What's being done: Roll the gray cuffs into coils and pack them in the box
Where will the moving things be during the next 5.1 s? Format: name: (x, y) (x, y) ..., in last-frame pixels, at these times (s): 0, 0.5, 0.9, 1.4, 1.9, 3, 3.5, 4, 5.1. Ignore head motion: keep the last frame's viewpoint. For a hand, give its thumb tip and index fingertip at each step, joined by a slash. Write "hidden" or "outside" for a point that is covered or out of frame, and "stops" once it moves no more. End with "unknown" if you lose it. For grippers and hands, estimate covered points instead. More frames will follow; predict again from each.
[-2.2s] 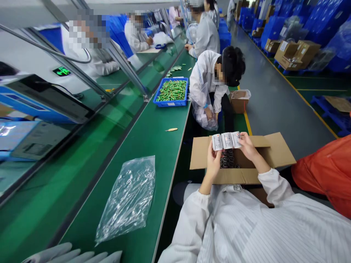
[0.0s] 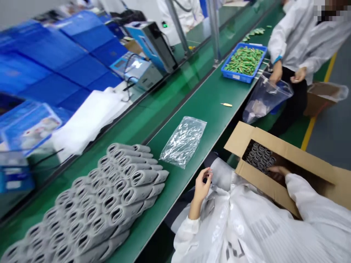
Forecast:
clear plastic bag: (184, 142) (185, 142) (196, 162) (194, 166) (196, 188) (180, 126) (180, 126) (180, 126) hidden
large stack of rolled gray cuffs: (90, 212) (90, 212) (90, 212) (90, 212) (90, 212) (90, 212) (110, 196) (57, 258) outside
left hand: (210, 174)/(209, 169) (197, 165)/(192, 159) (200, 182)/(201, 178) (187, 182)/(175, 173) (165, 202)/(172, 198) outside outside outside unknown

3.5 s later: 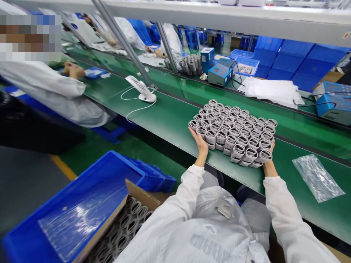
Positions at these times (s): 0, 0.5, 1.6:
large stack of rolled gray cuffs: (233, 133) (203, 121) (178, 110)
left hand: (195, 132)/(188, 127) (167, 123)/(163, 119) unknown

